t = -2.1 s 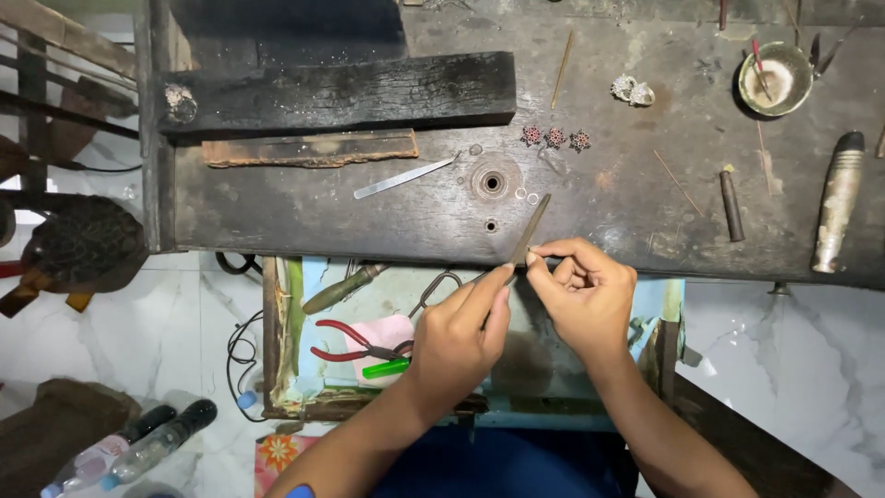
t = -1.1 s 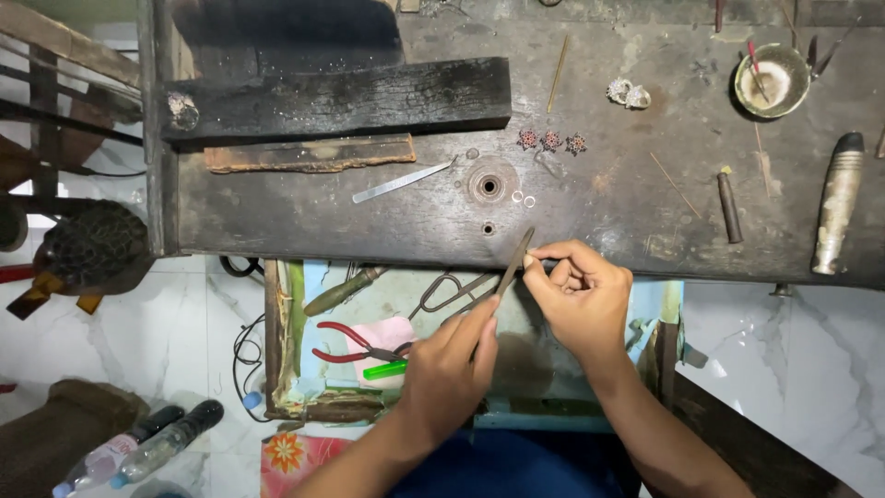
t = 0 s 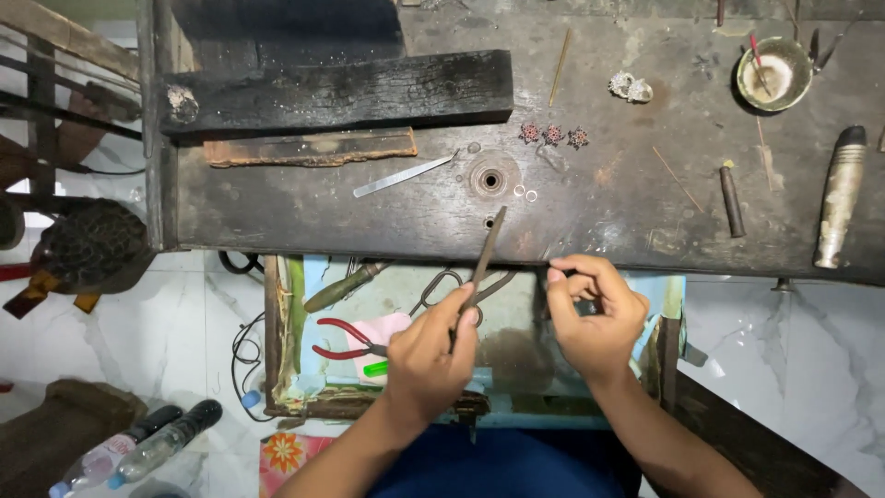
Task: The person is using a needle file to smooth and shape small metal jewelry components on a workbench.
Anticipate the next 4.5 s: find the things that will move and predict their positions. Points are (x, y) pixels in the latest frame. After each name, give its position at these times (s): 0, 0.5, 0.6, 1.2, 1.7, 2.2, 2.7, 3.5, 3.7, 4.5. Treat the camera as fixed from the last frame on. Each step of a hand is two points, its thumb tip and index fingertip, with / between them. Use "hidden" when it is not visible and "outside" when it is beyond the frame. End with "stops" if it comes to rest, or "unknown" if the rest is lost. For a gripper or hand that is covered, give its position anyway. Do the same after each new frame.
metal needle file: (485, 253) (383, 233) (389, 237) (396, 234) (400, 237) (502, 252) (523, 260) (529, 242) (528, 243) (508, 262)
left hand: (468, 310)/(466, 288) (377, 293)/(372, 275) (386, 296)/(379, 279) (390, 294)/(384, 279) (395, 293)/(390, 280) (478, 312)/(478, 290) (497, 317)/(502, 296) (507, 300)/(514, 274) (507, 297)/(512, 274) (485, 319)/(488, 298)
right hand: (559, 269)/(557, 268) (466, 314)/(463, 308) (456, 311)/(456, 301) (452, 309)/(452, 304) (443, 312)/(449, 313) (544, 246)/(544, 237) (546, 246)/(545, 248) stops

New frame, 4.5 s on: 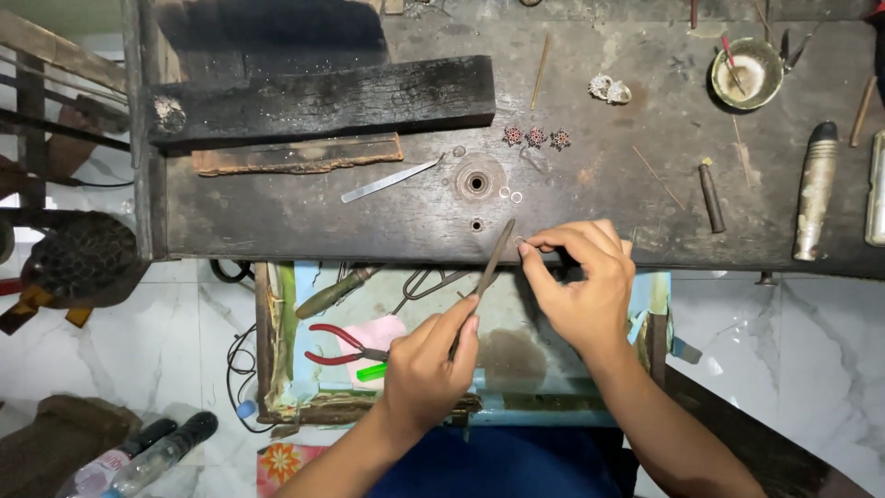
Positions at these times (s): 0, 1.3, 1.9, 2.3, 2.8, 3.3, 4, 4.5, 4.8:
metal needle file: (492, 263) (506, 251) (516, 224) (507, 248) (523, 220) (510, 220) (497, 274) (505, 257) (507, 248)
left hand: (471, 319)/(473, 299) (490, 304)/(499, 281) (492, 279)/(497, 256) (485, 302)/(489, 282) (500, 275)/(508, 256) (485, 283)/(489, 261) (473, 328)/(477, 310) (487, 316)/(487, 295) (491, 305)/(495, 282)

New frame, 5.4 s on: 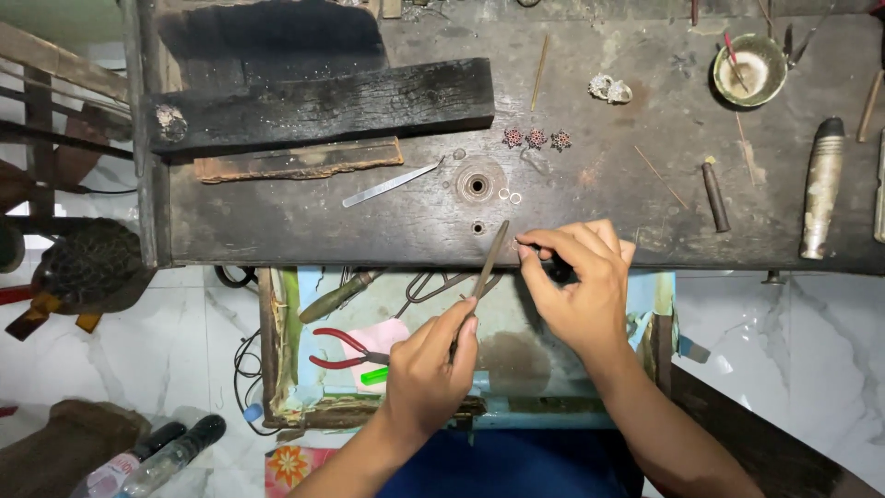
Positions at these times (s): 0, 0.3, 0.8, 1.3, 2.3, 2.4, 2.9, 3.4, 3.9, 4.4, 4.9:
metal needle file: (488, 264) (498, 273) (509, 244) (512, 221) (507, 244) (497, 265) (506, 245) (480, 261) (508, 240) (512, 231) (488, 227)
left hand: (471, 323)/(470, 301) (478, 328)/(482, 309) (492, 298)/(500, 277) (491, 279)/(493, 258) (488, 298)/(497, 278) (484, 322)/(490, 298) (486, 298)/(490, 280) (461, 318)/(463, 299) (487, 292)/(496, 272) (492, 284)/(500, 265) (465, 291)/(467, 269)

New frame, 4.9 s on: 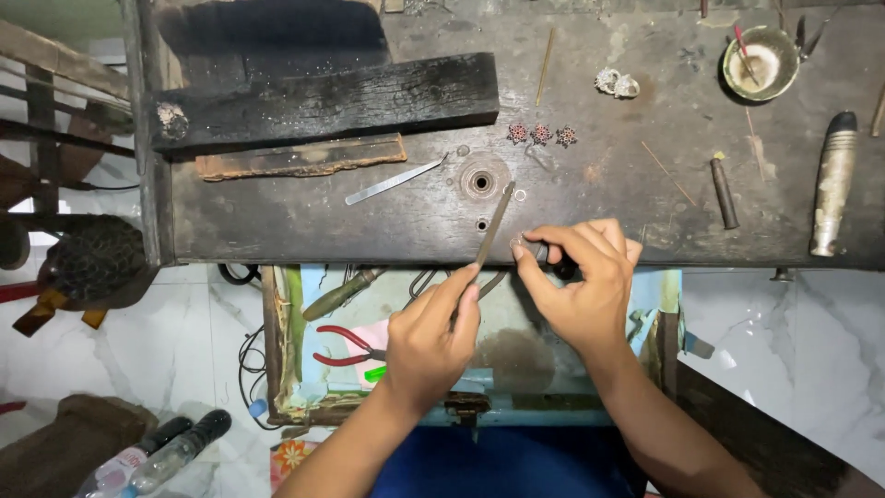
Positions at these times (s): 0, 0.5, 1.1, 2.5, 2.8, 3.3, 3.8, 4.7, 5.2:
metal needle file: (494, 225) (498, 269) (514, 218) (488, 239) (489, 272) (510, 244) (490, 261) (432, 362) (432, 362)
left hand: (470, 290)/(472, 268) (475, 325)/(479, 304) (491, 274)/(500, 257) (466, 299)/(468, 278) (469, 328)/(470, 307) (490, 296)/(498, 277) (464, 308)/(459, 276) (469, 272)/(474, 262) (471, 257)/(473, 252)
right hand: (518, 248)/(523, 244) (523, 250)/(522, 252) (518, 247)/(523, 245) (521, 252)/(522, 246) (523, 249)/(522, 245) (518, 246)/(523, 249) (522, 254)/(526, 240) (526, 281)/(541, 254) (535, 300)/(551, 267)

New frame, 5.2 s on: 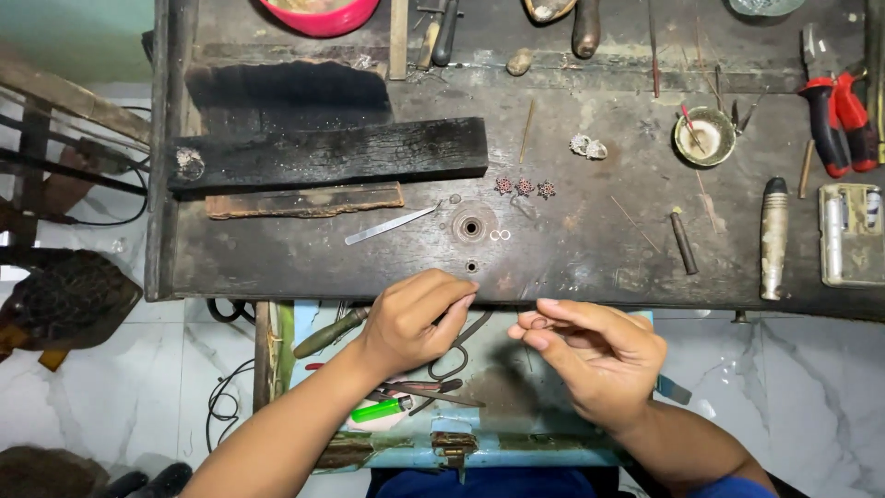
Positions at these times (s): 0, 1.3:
left hand: (468, 294)/(471, 290) (346, 497)/(419, 482)

